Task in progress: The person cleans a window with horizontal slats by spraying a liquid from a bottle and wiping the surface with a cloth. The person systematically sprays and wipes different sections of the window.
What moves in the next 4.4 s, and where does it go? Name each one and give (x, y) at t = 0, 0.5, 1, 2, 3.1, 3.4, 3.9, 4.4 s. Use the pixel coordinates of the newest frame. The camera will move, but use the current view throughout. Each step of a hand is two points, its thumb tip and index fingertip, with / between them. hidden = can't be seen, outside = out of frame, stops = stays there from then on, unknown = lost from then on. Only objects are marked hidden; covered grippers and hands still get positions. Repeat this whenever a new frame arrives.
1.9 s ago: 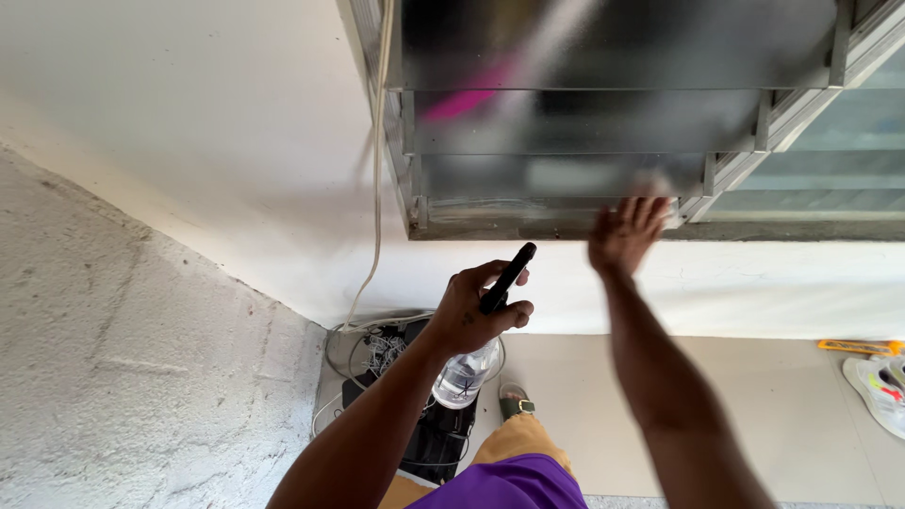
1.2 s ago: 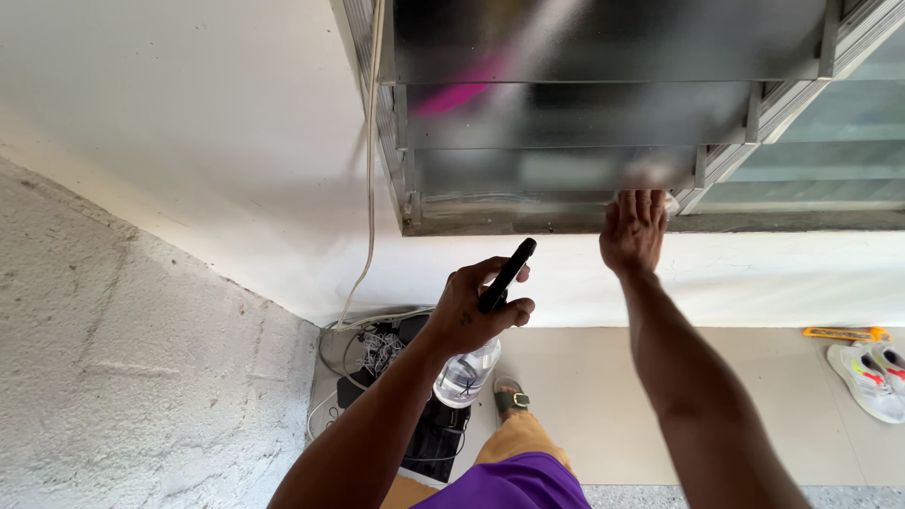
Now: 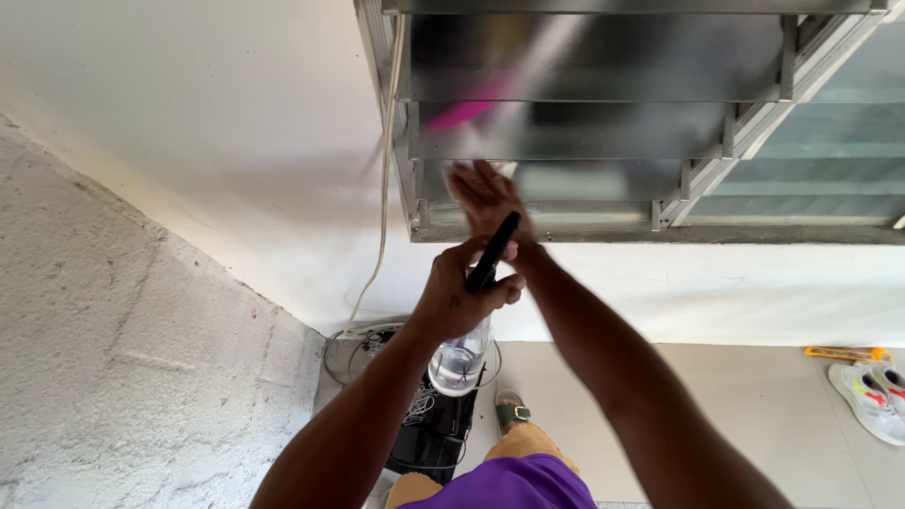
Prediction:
clear spray bottle with black trigger: (467, 328) (459, 329) (465, 330) (470, 320) (467, 341) (475, 346) (499, 338) (497, 335)
white wiping cloth: (481, 177) (593, 154) (572, 164) (479, 152) (444, 112) (710, 88) (562, 120) (457, 132)
left hand: (518, 280)/(512, 252) (510, 281)/(503, 255) (512, 284)/(513, 254) (524, 274)/(515, 241) (516, 272)/(504, 243) (529, 276)/(516, 252) (545, 271)/(536, 247) (546, 264)/(533, 233)
right hand: (465, 208)/(451, 175) (568, 174)/(571, 146) (562, 171)/(549, 159) (481, 182)/(466, 158) (430, 152)/(414, 106) (671, 104)/(683, 68) (529, 158)/(527, 111) (475, 174)/(449, 146)

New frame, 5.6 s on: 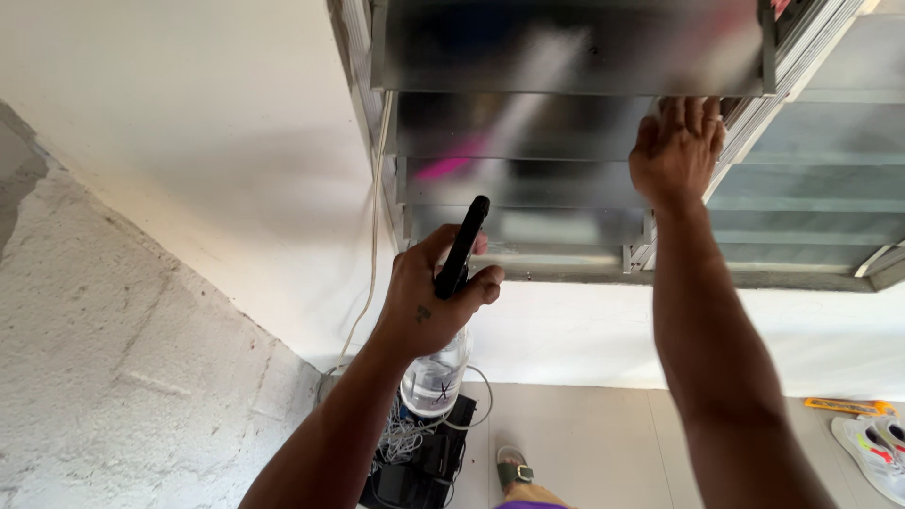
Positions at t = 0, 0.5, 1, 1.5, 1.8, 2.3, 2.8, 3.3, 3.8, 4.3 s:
clear spray bottle with black trigger: (440, 339) (458, 331) (456, 323) (468, 325) (484, 323) (485, 320) (505, 322) (498, 330) (556, 347) (683, 342)
white wiping cloth: (679, 110) (431, 134) (590, 33) (639, 27) (801, 2) outside outside outside (721, 40) (761, 211)
frosted glass window slats: (552, 160) (552, 160) (552, 160) (552, 160) (552, 160) (552, 160) (549, 164) (535, 158) stops
left hand: (493, 274)/(484, 252) (506, 274)/(496, 240) (517, 264)/(501, 236) (526, 263)/(511, 233) (549, 260)/(536, 228) (555, 253)/(535, 217) (573, 264)/(562, 230) (572, 270)/(560, 241) (632, 290)/(608, 258) (749, 286)/(726, 265)
right hand: (646, 120)/(661, 96) (458, 159)/(424, 141) (540, 72)/(548, 26) (619, 51)/(615, 27) (817, 44)/outside (397, 1)/outside (718, 6)/outside (696, 45)/(702, 2) (712, 75)/(709, 47) (789, 211)/(778, 204)

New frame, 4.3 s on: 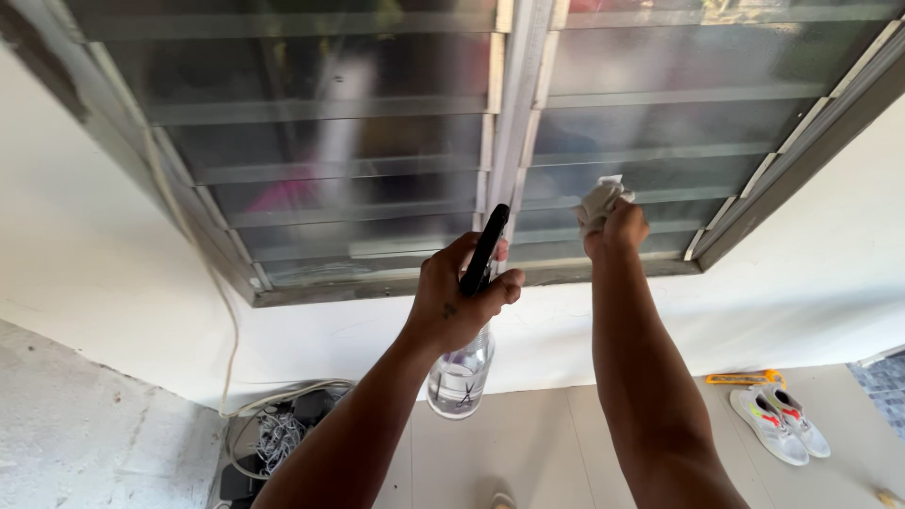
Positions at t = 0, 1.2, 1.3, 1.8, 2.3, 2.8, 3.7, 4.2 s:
clear spray bottle with black trigger: (465, 339) (528, 316) (531, 313) (532, 311) (517, 323) (505, 336) (509, 327) (517, 325)
white wiping cloth: (602, 204) (588, 204) (588, 205) (626, 206) (547, 172) (665, 241) (664, 233) (597, 227)
frosted glass window slats: (658, 156) (635, 150) (632, 148) stops
left hand: (518, 279)/(504, 260) (578, 267)/(557, 249) (583, 260)/(563, 245) (583, 264)/(566, 248) (567, 277)/(552, 261) (552, 303)/(544, 289) (555, 301)/(552, 285) (563, 297)/(560, 283)
right hand: (622, 201)/(617, 196) (617, 165)/(604, 172) (613, 163)/(603, 167) (638, 202)/(634, 189) (531, 187)/(530, 162) (665, 249)/(673, 234) (626, 234)/(631, 229) (578, 246)/(582, 222)

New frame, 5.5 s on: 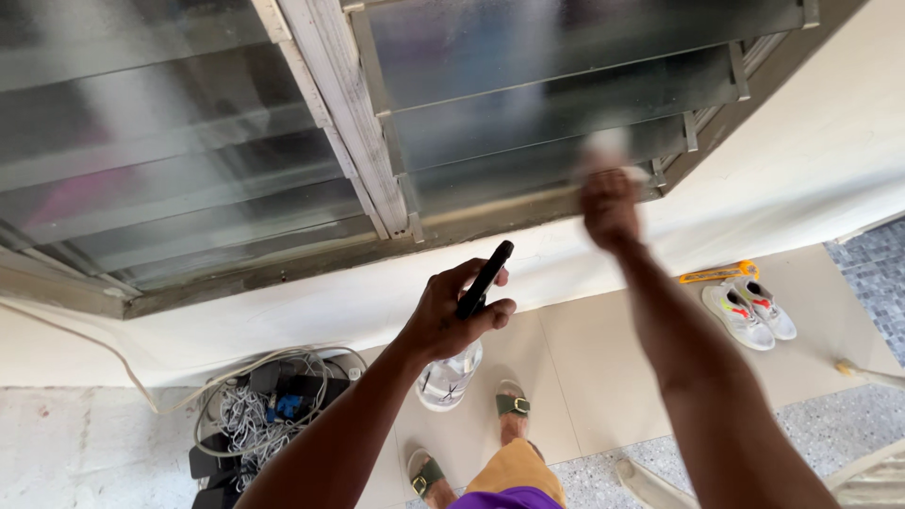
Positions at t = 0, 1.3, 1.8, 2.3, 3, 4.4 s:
clear spray bottle with black trigger: (455, 348) (550, 408) (572, 442) (600, 405) (620, 379) (602, 402)
white wiping cloth: (609, 161) (523, 197) (661, 201) (588, 128) (717, 115) (623, 194)
left hand: (510, 304)/(504, 286) (592, 347)/(565, 319) (614, 369)/(595, 348) (638, 337)/(609, 312) (659, 323)/(641, 290) (647, 333)/(624, 306)
right hand: (579, 195)/(580, 161) (549, 227)/(517, 215) (691, 194)/(685, 172) (538, 183)/(554, 130) (666, 140)/(690, 104) (649, 190)/(632, 179)

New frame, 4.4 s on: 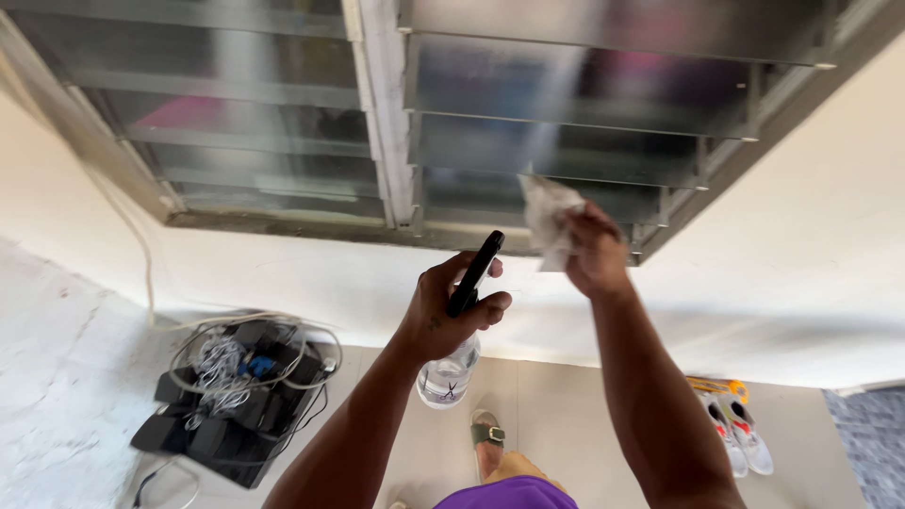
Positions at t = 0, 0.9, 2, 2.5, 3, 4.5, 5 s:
clear spray bottle with black trigger: (454, 342) (441, 348) (447, 304) (472, 301) (477, 321) (450, 336) (454, 332)
white wiping cloth: (552, 216) (487, 139) (539, 223) (534, 215) (674, 112) (698, 104) (468, 95)
left hand: (504, 300)/(495, 276) (489, 305)/(480, 278) (502, 264)/(503, 223) (524, 258)/(530, 220) (538, 277)/(539, 236) (506, 292)/(501, 261) (500, 288)/(495, 255)
right hand: (573, 219)/(560, 206) (471, 187)/(477, 140) (539, 185)/(517, 177) (529, 232)/(519, 186) (645, 99)/(679, 66) (667, 108)/(676, 75) (450, 104)/(436, 75)

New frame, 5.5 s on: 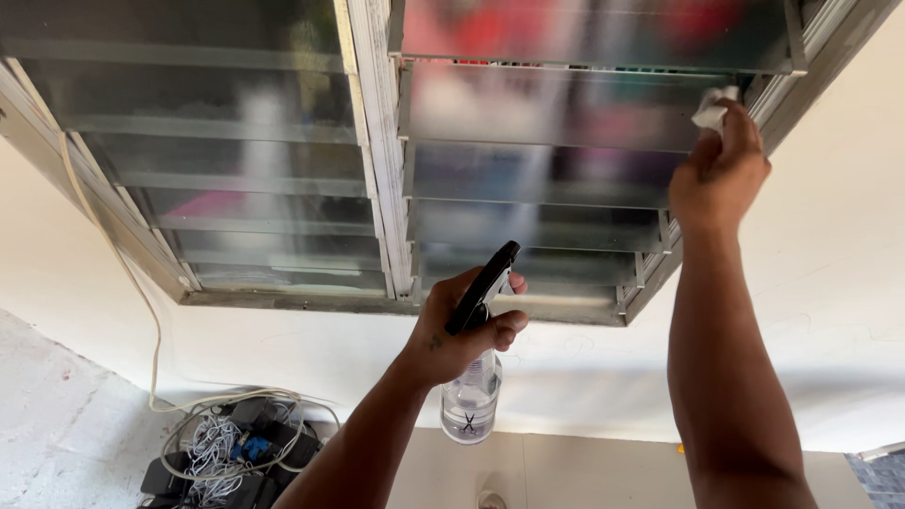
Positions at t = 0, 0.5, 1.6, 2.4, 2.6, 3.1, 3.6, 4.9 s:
clear spray bottle with black trigger: (472, 362) (443, 354) (461, 345) (436, 335) (445, 336) (464, 347) (468, 344) (486, 342)
white wiping cloth: (715, 110) (436, 97) (701, 64) (693, 24) (718, 34) (702, 38) outside outside
left hand: (516, 323)/(515, 290) (469, 317)/(472, 269) (497, 304)/(502, 258) (464, 303)/(470, 251) (474, 307)/(482, 253) (497, 302)/(504, 257) (502, 317)/(516, 264) (514, 312)/(522, 262)
right hand: (707, 147)/(700, 113) (423, 125)/(417, 91) (670, 126)/(661, 81) (646, 45)/(641, 38) (653, 40)/(664, 18) (687, 80)/(671, 45) outside outside

